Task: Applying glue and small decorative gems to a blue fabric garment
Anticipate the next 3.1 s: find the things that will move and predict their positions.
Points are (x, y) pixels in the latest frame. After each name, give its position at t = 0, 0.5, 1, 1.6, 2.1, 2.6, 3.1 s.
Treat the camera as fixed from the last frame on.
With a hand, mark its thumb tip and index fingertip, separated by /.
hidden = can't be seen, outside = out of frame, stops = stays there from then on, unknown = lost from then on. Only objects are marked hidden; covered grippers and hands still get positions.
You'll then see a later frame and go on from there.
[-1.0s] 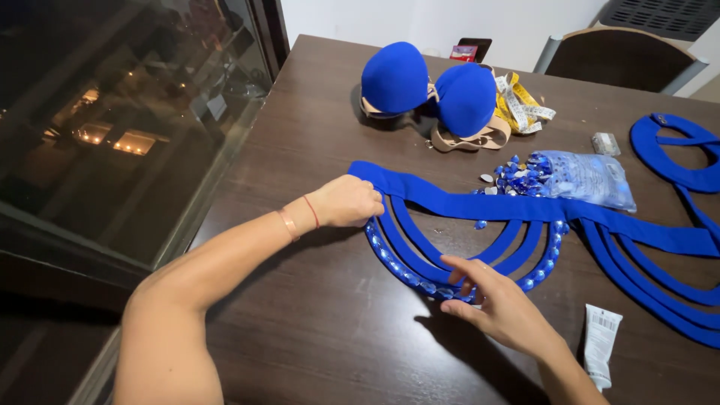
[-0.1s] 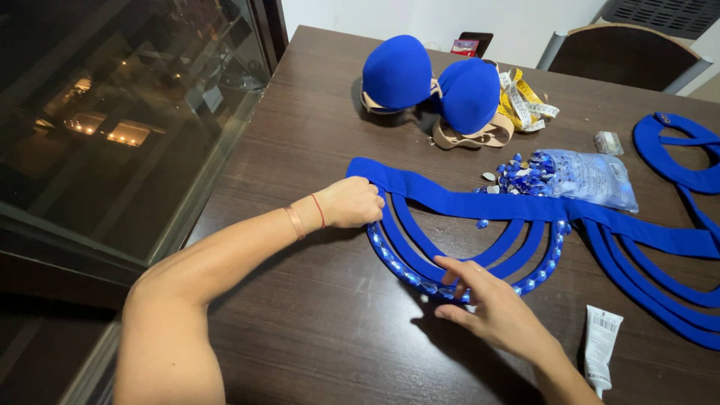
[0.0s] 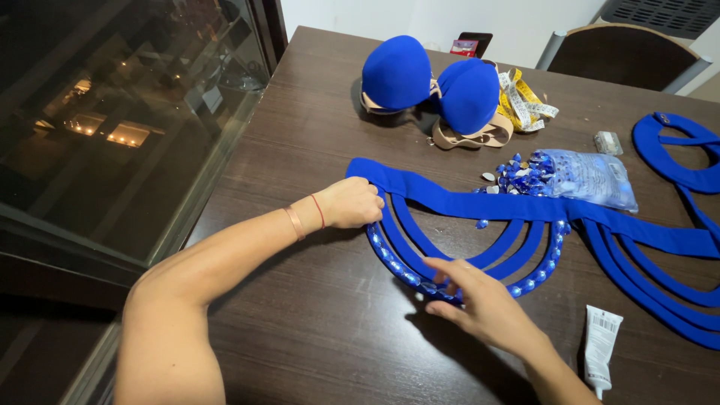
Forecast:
left hand: (368, 213)/(363, 220) (367, 216)/(366, 216) (364, 211)/(371, 207) (363, 224)/(359, 217) (359, 222)/(363, 214) (367, 213)/(365, 210) (355, 216)/(367, 208)
right hand: (428, 312)/(423, 263) (353, 267)/(373, 225) (348, 262)/(370, 217) (384, 283)/(399, 242) (381, 282)/(393, 248) stops

